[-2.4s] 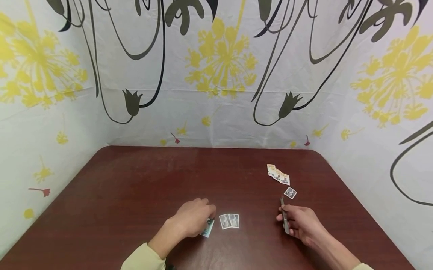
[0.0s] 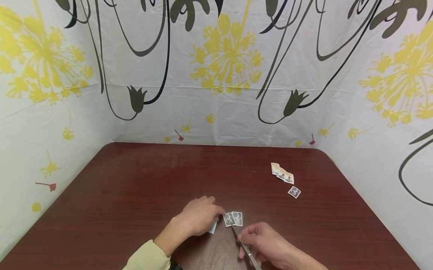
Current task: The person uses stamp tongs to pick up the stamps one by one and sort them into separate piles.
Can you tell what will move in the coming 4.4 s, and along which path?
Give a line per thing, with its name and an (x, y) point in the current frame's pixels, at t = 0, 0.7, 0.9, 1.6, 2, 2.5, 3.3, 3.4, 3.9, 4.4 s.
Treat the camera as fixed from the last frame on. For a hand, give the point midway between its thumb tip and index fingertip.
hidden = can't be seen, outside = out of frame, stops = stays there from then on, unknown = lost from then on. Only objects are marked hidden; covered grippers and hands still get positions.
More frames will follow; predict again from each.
metal stamp tongs: (244, 247) (245, 247) (245, 247) (251, 247) (254, 246) (255, 245) (256, 242) (256, 241) (259, 236) (263, 234)
gray stamp with white border: (229, 219) (229, 219) (229, 219) (237, 217) (240, 215) (242, 215) (244, 211) (245, 211) (250, 208) (257, 206)
right hand: (242, 242) (242, 242) (243, 242) (249, 240) (252, 239) (253, 238) (254, 234) (254, 234) (257, 230) (262, 227)

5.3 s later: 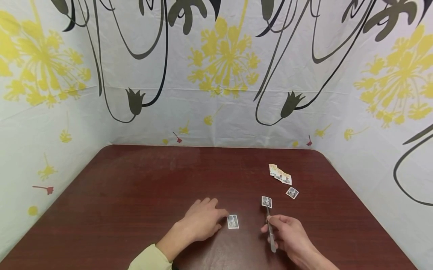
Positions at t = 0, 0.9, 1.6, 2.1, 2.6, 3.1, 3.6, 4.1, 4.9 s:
metal stamp tongs: (270, 228) (280, 223) (289, 217) (293, 213) stops
gray stamp with white border: (267, 202) (280, 198) (291, 196) (296, 195) stops
right hand: (269, 221) (281, 215) (289, 210) (294, 206) stops

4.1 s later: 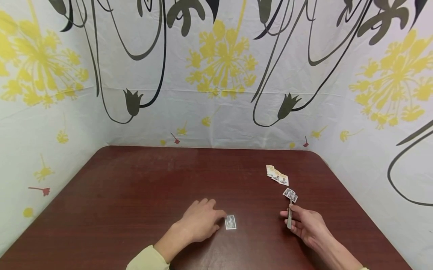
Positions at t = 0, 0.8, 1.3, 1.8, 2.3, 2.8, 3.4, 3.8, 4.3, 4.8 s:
metal stamp tongs: (290, 214) (292, 213) (287, 214) (267, 238) (259, 247) (256, 247) (253, 243) stops
right hand: (291, 206) (293, 205) (287, 210) (264, 229) (255, 240) (252, 239) stops

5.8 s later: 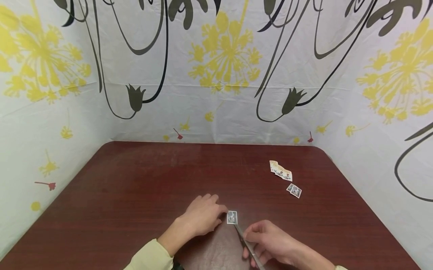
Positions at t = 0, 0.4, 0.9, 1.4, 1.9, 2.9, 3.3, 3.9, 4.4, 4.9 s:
metal stamp tongs: (247, 246) (245, 246) (243, 246) (244, 245) (247, 244) (251, 236) (255, 233) (261, 226) (263, 225) (269, 222)
gray stamp with white border: (232, 218) (232, 218) (232, 217) (232, 217) (235, 214) (245, 208) (251, 204) (263, 200) (267, 199) (274, 197)
left hand: (228, 218) (227, 218) (227, 218) (227, 219) (228, 215) (214, 221) stops
right hand: (246, 240) (243, 239) (241, 237) (241, 236) (244, 234) (251, 226) (255, 224) (263, 218) (267, 217) (274, 213)

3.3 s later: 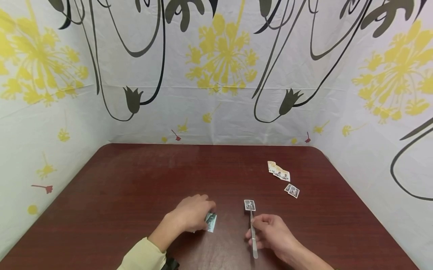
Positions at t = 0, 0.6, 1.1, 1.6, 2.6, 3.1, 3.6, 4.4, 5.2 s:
metal stamp tongs: (253, 233) (259, 227) (262, 225) (267, 222) (281, 218) (286, 215) (289, 213) stops
gray stamp with white border: (250, 205) (261, 201) (265, 200) (272, 197) (288, 196) (294, 196) (298, 196) stops
right hand: (253, 224) (261, 219) (265, 218) (272, 213) (286, 209) (291, 207) (294, 205) stops

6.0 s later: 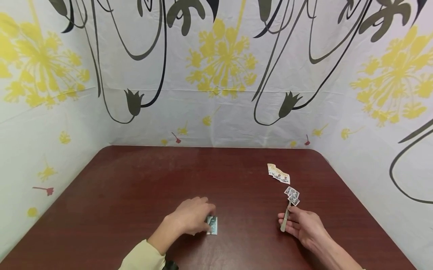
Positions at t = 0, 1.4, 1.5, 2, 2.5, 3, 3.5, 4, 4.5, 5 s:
metal stamp tongs: (286, 216) (293, 214) (293, 214) (290, 214) (270, 225) (257, 243) (248, 250) (241, 253) (235, 255) (231, 255)
right hand: (290, 208) (296, 205) (296, 205) (291, 206) (269, 218) (255, 236) (248, 244) (241, 251) (237, 254) (232, 255)

